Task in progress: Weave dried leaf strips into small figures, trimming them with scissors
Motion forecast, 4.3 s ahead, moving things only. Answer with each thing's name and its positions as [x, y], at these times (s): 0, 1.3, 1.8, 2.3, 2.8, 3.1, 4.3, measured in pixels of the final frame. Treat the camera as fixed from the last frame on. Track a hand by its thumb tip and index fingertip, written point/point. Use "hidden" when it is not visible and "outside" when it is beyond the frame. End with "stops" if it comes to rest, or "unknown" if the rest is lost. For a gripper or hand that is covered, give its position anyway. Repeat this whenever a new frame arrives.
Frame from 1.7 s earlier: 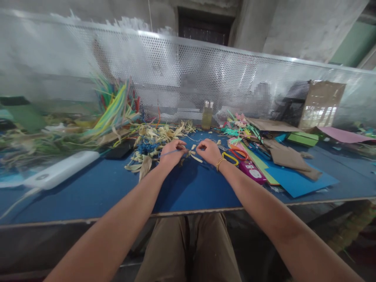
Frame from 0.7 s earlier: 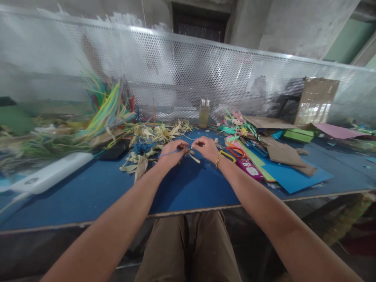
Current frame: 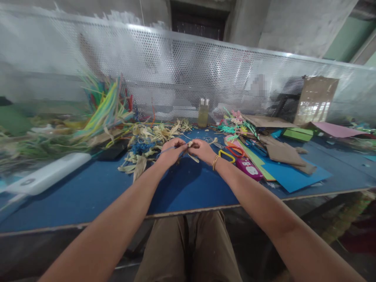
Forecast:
scissors with yellow and red handles: [227, 153] [227, 153] [227, 153] [226, 153] [252, 148] [225, 167] [213, 164]
right hand: [190, 151]/[189, 148] [192, 144]/[189, 144] [193, 144]/[194, 141] [230, 155]/[228, 142] [254, 149]/[242, 151] [227, 166]/[218, 171] [210, 166]/[208, 168]

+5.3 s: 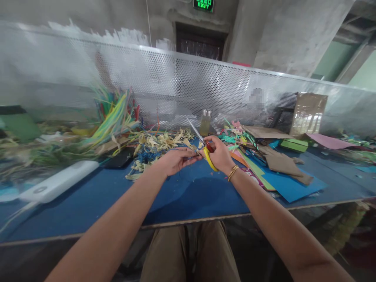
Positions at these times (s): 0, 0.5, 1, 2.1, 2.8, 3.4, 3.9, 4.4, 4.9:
scissors with yellow and red handles: [206, 150] [216, 143] [216, 147] [207, 152] [206, 153] [207, 151] [224, 146] [224, 146] [219, 147]
small woven dried leaf figure: [199, 154] [205, 140] [203, 146] [194, 153] [196, 153] [194, 151] [188, 148] stops
left hand: [196, 156]/[196, 155] [167, 130]/[168, 136] [199, 151]/[205, 144] [194, 151]/[191, 150] [196, 151]/[191, 151] [195, 155]/[190, 148] [191, 150]/[184, 147] stops
right hand: [202, 153]/[203, 143] [206, 140]/[212, 136] [204, 142]/[211, 138] [197, 152]/[202, 144] [197, 152]/[201, 143] [199, 150]/[203, 143] [221, 138]/[221, 140] [220, 137]/[222, 139] [213, 142]/[215, 140]

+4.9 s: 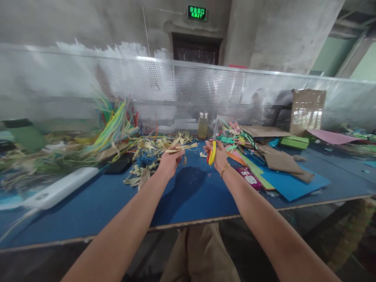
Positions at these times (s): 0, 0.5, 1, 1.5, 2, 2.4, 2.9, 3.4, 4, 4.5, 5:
scissors with yellow and red handles: [213, 147] [206, 151] [204, 152] [210, 155] [207, 160] [208, 159] [208, 159] [209, 159] [205, 152] stops
left hand: [187, 152]/[180, 147] [193, 155]/[187, 148] [191, 151]/[187, 152] [178, 145]/[175, 145] [181, 147]/[178, 148] [182, 147]/[179, 149] [182, 148]/[179, 149] [183, 148]/[179, 149] [186, 148]/[183, 148] [189, 151]/[186, 153] [191, 152]/[188, 154]
right hand: [208, 142]/[211, 141] [198, 151]/[203, 144] [196, 152]/[200, 145] [201, 154]/[202, 156] [199, 162]/[201, 163] [199, 161]/[201, 162] [200, 161]/[201, 162] [200, 162]/[200, 161] [197, 150]/[202, 145] [197, 152]/[201, 145] [196, 153]/[200, 145]

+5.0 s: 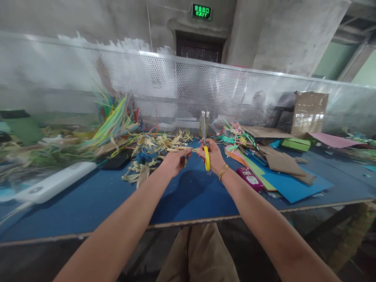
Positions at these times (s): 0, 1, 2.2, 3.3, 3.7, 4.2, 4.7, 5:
scissors with yellow and red handles: [206, 151] [205, 152] [195, 166] [198, 162] stops
small woven dried leaf figure: [189, 152] [189, 151] [172, 143] [178, 143] stops
left hand: [192, 150]/[189, 152] [194, 152]/[191, 153] [172, 141]/[170, 145] [179, 143]/[177, 145] stops
right hand: [197, 151]/[201, 143] [196, 151]/[202, 146] [184, 155]/[188, 164] [187, 152]/[192, 161] stops

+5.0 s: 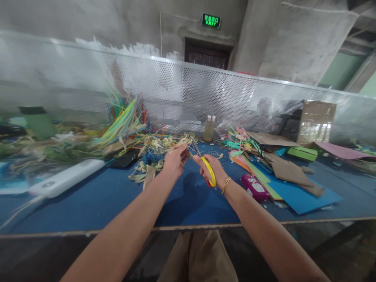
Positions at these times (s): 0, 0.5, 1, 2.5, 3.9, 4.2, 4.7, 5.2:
scissors with yellow and red handles: [206, 167] [211, 156] [211, 176] [202, 175] [212, 163] [215, 158] [221, 169] [230, 167]
small woven dried leaf figure: [186, 145] [190, 150] [189, 148] [184, 148] [189, 145] [191, 151] [193, 154] [195, 152]
left hand: [188, 145]/[183, 148] [193, 147]/[189, 148] [192, 150]/[189, 147] [193, 149]/[190, 145] [192, 148]/[188, 144] [193, 151]/[189, 147] [196, 154]/[193, 151] [199, 158]/[195, 153]
right hand: [194, 158]/[199, 165] [204, 151]/[206, 150] [203, 163]/[199, 171] [190, 158]/[190, 171] [198, 153]/[201, 157] [212, 158]/[218, 155] [214, 158]/[217, 159] [197, 149]/[198, 149]

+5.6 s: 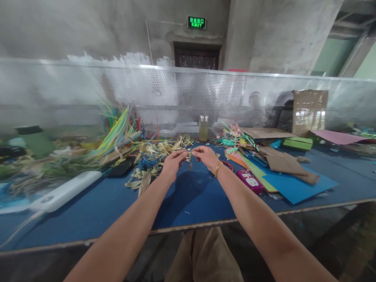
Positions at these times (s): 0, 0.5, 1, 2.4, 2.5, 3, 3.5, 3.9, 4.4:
left hand: [188, 154]/[187, 153] [186, 152]/[184, 154] [187, 152]/[184, 155] [186, 152]/[183, 154] [187, 153]/[184, 154] [191, 157]/[188, 158] [190, 156]/[186, 157] [191, 160]/[188, 159] [189, 159]/[187, 163]
right hand: [192, 153]/[192, 153] [186, 160]/[187, 160] [187, 160]/[188, 161] [188, 157]/[187, 159] [187, 160]/[187, 160] [188, 160]/[189, 160] [188, 159]/[191, 165] [191, 160]/[192, 164] [192, 159]/[192, 162]

